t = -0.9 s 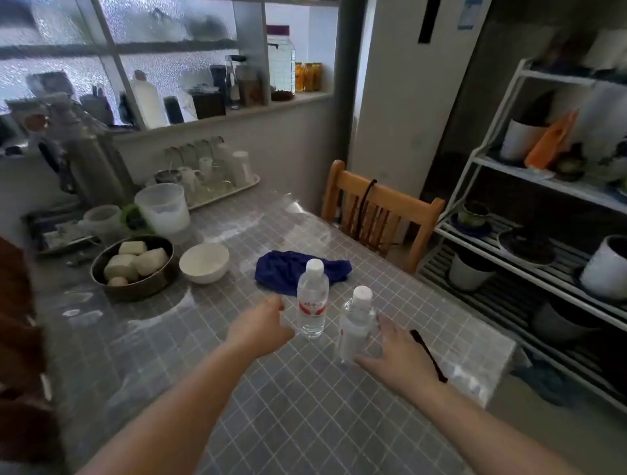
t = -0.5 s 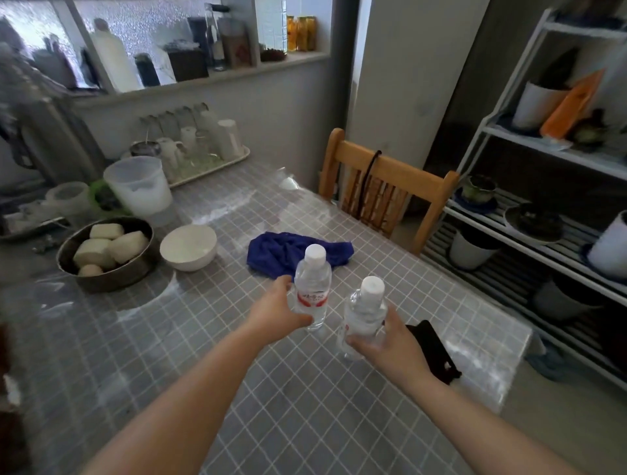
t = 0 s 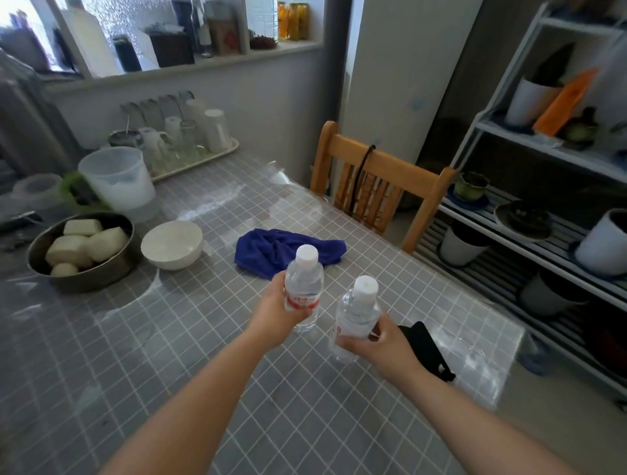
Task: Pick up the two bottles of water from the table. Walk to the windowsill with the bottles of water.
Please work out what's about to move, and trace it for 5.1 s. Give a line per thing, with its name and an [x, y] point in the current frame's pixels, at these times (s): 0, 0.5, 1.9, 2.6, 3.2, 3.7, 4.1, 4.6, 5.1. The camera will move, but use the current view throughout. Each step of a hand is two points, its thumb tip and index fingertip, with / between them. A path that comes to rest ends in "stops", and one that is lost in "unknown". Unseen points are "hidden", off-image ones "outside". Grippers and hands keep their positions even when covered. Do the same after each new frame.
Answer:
water bottle with red label: [304, 289] [302, 307] hidden outside outside outside [522, 55] [427, 29] [371, 13]
water bottle with white label: [356, 320] [397, 320] hidden outside outside outside [533, 64] [443, 31] [390, 9]
left hand: [314, 309]/[298, 272] [322, 316]/[296, 287] unknown
right hand: [337, 340]/[352, 310] [375, 333]/[389, 306] unknown

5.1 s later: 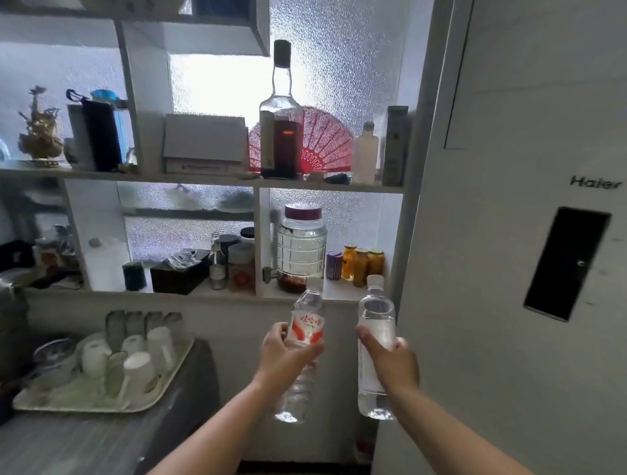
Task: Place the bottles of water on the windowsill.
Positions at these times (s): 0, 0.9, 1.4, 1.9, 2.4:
water bottle with red label: [302, 351] [327, 252] [341, 249] [342, 255] [343, 255]
water bottle with white label: [376, 349] [356, 261] [363, 253] [367, 259] [366, 258]
left hand: [325, 349]/[304, 334] [341, 253]/[325, 241] [354, 250]/[336, 241] [353, 259]/[337, 249] [353, 261]/[335, 248]
right hand: [357, 325]/[373, 344] [344, 249]/[360, 260] [351, 244]/[373, 248] [356, 255]/[373, 258] [356, 256]/[372, 255]

